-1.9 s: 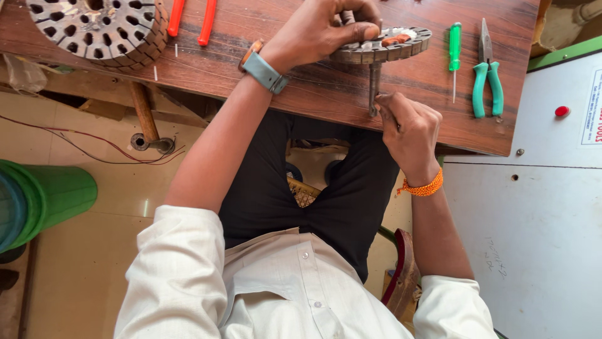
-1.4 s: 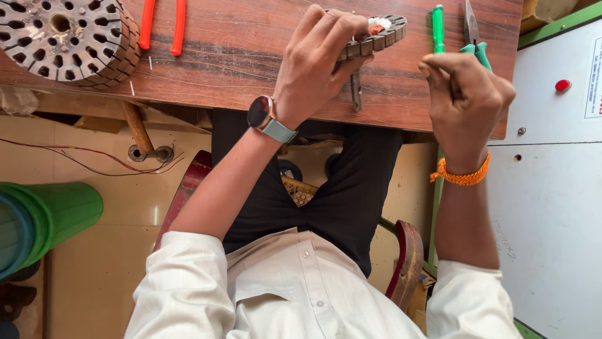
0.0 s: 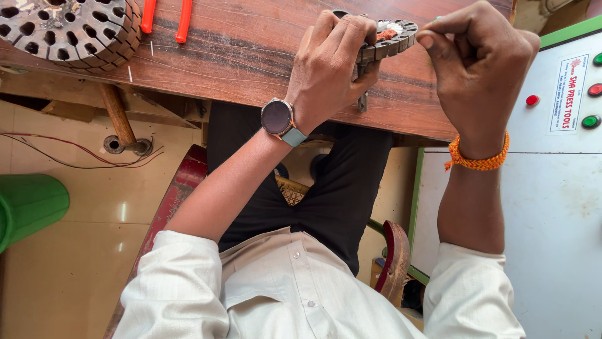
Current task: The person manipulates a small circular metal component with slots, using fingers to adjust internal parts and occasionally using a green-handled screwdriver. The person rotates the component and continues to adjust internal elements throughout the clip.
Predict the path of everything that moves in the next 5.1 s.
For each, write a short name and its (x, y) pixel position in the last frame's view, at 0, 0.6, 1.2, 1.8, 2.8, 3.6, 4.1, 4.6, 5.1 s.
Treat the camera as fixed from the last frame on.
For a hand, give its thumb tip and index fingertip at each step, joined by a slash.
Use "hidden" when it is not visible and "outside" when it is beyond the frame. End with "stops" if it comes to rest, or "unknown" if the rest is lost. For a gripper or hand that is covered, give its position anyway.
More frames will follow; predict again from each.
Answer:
slotted metal stator with shaft and copper winding: (381, 43) (381, 41) (378, 47) (369, 44) (377, 43) (381, 42) (381, 43) (373, 43) (372, 41)
left hand: (371, 61)/(371, 29) (371, 58)/(370, 28) (396, 20)/(358, 16) (369, 26)/(369, 15) (361, 57)/(370, 20) (363, 62)/(372, 29) (396, 15)/(379, 5) (369, 23)/(373, 12) (367, 27)/(371, 17)
right hand: (428, 29)/(438, 39) (436, 8)/(447, 20) outside (389, 50)/(395, 57) (425, 69)/(431, 71) (386, 5)/outside outside (389, 59)/(396, 60) (386, 68)/(391, 71)

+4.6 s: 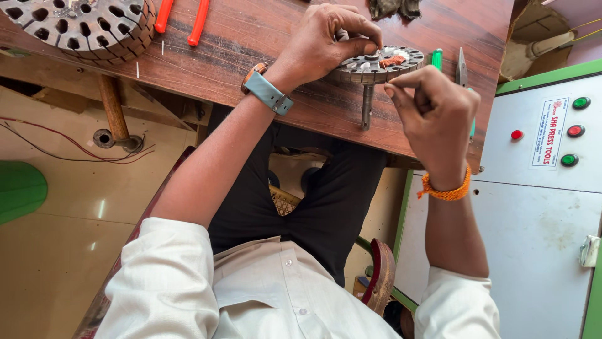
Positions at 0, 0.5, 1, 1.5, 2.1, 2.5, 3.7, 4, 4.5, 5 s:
left hand: (375, 47)/(379, 38) (372, 51)/(376, 42) (370, 42)/(375, 35) (378, 65)/(383, 36) (360, 80)/(376, 48) (362, 80)/(376, 49) (386, 47)/(362, 36) (374, 52)/(374, 44) (375, 57)/(377, 44) (361, 81)/(371, 55)
right hand: (392, 83)/(398, 84) (387, 91)/(392, 94) (387, 89)/(393, 91) (368, 129)/(367, 127) (431, 71)/(437, 76) (396, 36)/(407, 37) (398, 22)/(412, 20) (385, 79)/(394, 72) (365, 114)/(366, 116) (414, 110)/(421, 109)

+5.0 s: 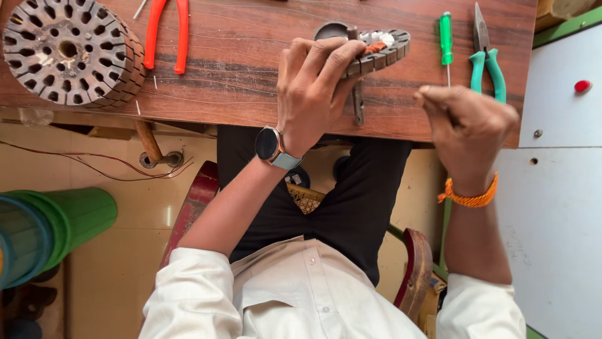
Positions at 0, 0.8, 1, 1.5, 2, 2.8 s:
slotted metal stator with shaft and copper winding: (369, 55) (363, 59) (364, 57) (359, 57) (354, 59) (365, 54)
left hand: (357, 70)/(358, 42) (351, 73)/(352, 47) (355, 75)/(352, 49) (352, 25)/(354, 8) (353, 61)/(376, 23) (367, 37)/(373, 31)
right hand: (420, 91)/(427, 89) (380, 22)/(401, 24) (382, 12)/(388, 7) (372, 16)/(391, 14) (369, 24)/(377, 19) (376, 66)/(382, 62)

